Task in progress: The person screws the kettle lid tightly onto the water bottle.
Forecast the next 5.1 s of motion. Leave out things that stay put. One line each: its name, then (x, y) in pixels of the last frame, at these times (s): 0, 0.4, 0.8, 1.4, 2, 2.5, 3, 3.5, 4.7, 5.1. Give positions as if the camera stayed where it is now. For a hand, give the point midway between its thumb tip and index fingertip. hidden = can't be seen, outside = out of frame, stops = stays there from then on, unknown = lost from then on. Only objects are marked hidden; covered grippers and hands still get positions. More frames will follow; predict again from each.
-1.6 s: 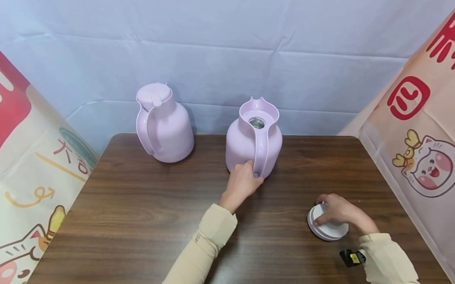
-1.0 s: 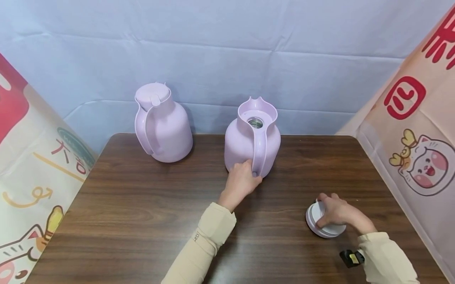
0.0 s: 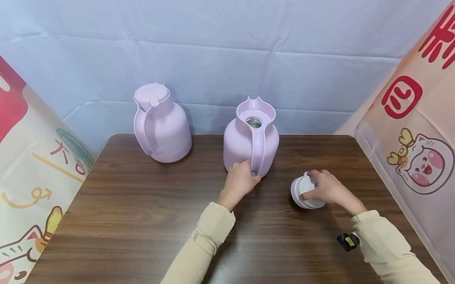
lilac and white screw lid: (308, 192) (309, 186) (310, 183) (310, 167) (306, 164) (302, 159) (302, 153) (302, 149) (297, 120) (289, 108)
left hand: (261, 173) (261, 174) (261, 174) (261, 174) (257, 176) (249, 176) stops
right hand: (309, 187) (312, 181) (314, 178) (316, 163) (311, 159) (309, 154) (310, 150) (308, 145) (306, 116) (299, 105)

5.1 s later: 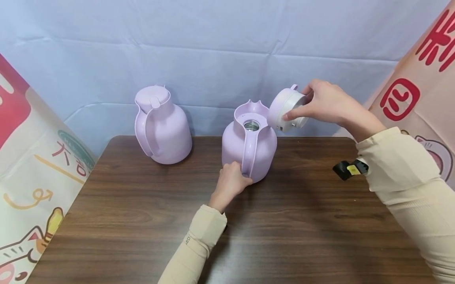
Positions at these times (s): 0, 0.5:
lilac and white screw lid: (287, 110) (273, 101)
right hand: (297, 107) (283, 100)

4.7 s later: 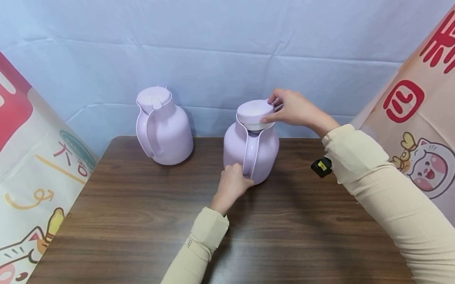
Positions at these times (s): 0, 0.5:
right hand: (272, 113) (284, 102)

